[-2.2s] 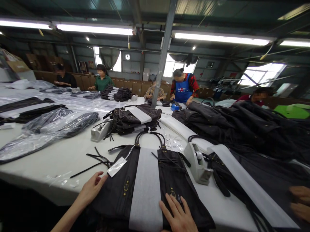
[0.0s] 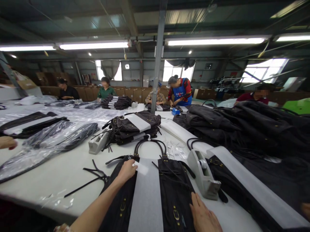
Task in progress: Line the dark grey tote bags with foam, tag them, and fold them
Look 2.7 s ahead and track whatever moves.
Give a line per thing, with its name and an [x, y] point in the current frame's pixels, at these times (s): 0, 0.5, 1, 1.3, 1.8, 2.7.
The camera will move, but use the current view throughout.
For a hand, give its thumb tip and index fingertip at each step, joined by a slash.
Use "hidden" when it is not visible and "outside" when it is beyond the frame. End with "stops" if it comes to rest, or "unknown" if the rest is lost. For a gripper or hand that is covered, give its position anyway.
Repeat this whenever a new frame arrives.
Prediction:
dark grey tote bag with foam band: [147, 197] [148, 197] [146, 202] [144, 208] [143, 202] [145, 187]
left hand: [135, 166]/[136, 165] [135, 167]/[138, 164] [153, 175]/[153, 165] [153, 176]/[152, 165] [97, 200]/[95, 190] [109, 223]/[111, 191]

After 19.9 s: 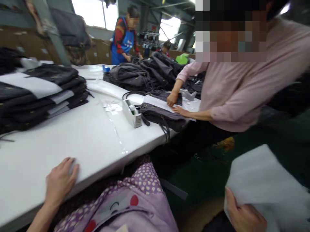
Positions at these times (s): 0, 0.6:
white foam sheet: [266, 187] [178, 146]
right hand: [227, 195]/[225, 191] [161, 168]/[165, 175]

